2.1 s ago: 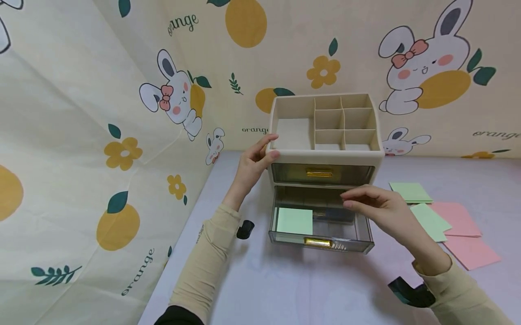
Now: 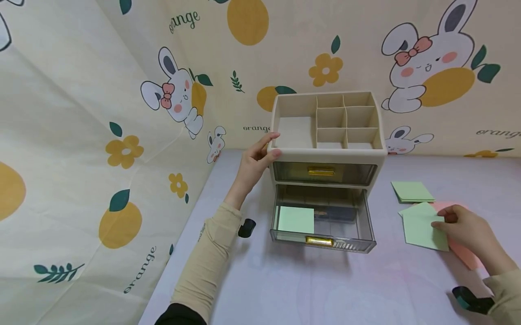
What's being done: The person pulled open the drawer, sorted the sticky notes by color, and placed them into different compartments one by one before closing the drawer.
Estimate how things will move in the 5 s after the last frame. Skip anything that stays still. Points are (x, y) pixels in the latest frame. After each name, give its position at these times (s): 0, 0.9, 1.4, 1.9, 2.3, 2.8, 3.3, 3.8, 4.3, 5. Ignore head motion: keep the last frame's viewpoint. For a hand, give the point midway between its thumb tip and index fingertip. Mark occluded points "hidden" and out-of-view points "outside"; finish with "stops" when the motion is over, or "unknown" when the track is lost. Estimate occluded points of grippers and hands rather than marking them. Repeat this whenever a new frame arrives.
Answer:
green sticky note pad: hidden (430, 207) (392, 195) (336, 206) (326, 218) (325, 221) stops

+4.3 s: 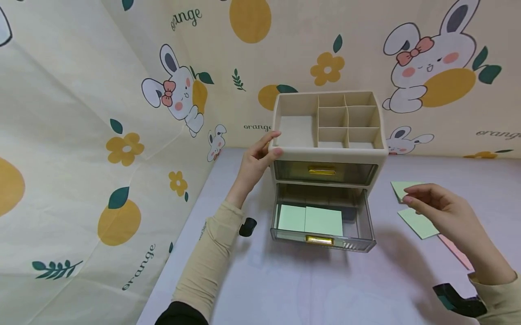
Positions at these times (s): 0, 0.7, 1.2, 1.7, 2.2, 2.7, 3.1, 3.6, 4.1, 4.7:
green sticky note pad: (420, 223) (420, 223) (423, 220) (425, 220) (421, 217) (420, 210) (423, 202) (403, 193) (361, 196) (337, 213)
right hand: (408, 199) (439, 212) (444, 220) (448, 223) (446, 217) (446, 212) (456, 202) (439, 194) (393, 192) (357, 201)

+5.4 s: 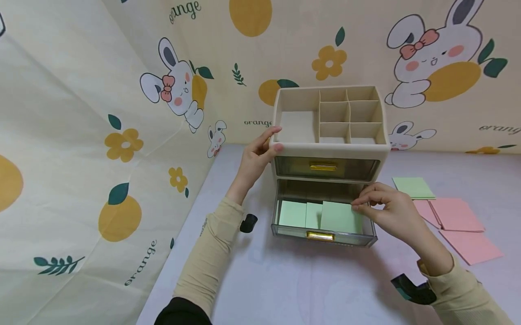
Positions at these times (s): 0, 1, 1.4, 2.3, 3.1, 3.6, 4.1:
green sticky note pad: (414, 187) (414, 187) (414, 187) (414, 186) (422, 184) (426, 178) (397, 186)
right hand: (357, 206) (406, 170) (422, 177) (432, 192) (444, 183) (454, 175) (424, 176)

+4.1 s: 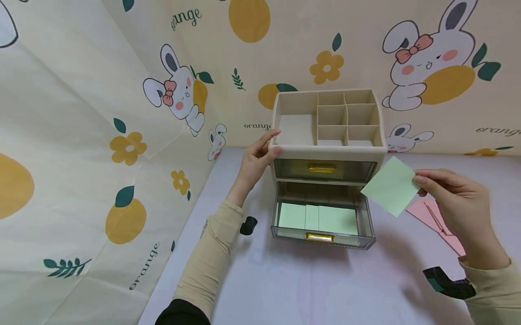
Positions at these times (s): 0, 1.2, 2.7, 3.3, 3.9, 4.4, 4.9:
clear drawer with gold handle: (322, 225) (322, 225) (322, 225) (324, 222) (322, 202) (322, 191) (321, 191)
green sticky note pad: (392, 186) (340, 218) (341, 217) (341, 217) (341, 217) hidden hidden
right hand: (421, 177) (368, 198) (340, 249) (335, 240) (332, 215) (330, 192) (331, 202)

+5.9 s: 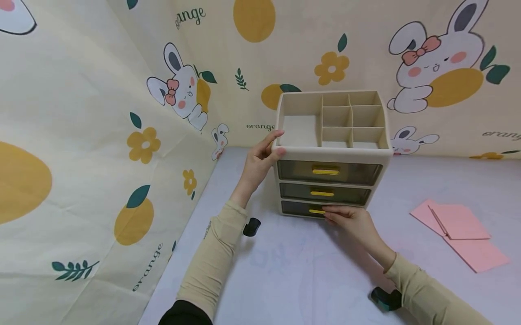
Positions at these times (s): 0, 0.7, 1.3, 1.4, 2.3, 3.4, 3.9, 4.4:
clear drawer with gold handle: (320, 210) (320, 223) (321, 231) (320, 233) (321, 239) stops
right hand: (329, 212) (331, 229) (331, 246) (331, 249) (349, 239) (478, 213) unknown

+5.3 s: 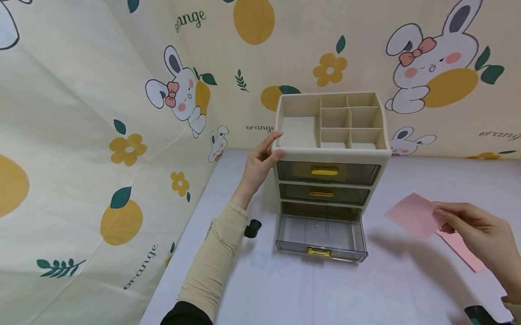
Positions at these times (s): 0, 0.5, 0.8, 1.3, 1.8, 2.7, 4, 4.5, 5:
pink sticky note pad: (416, 215) (350, 218) (327, 219) (304, 231) (298, 230) stops
right hand: (440, 210) (376, 210) (346, 211) (319, 220) (313, 224) (328, 219) unknown

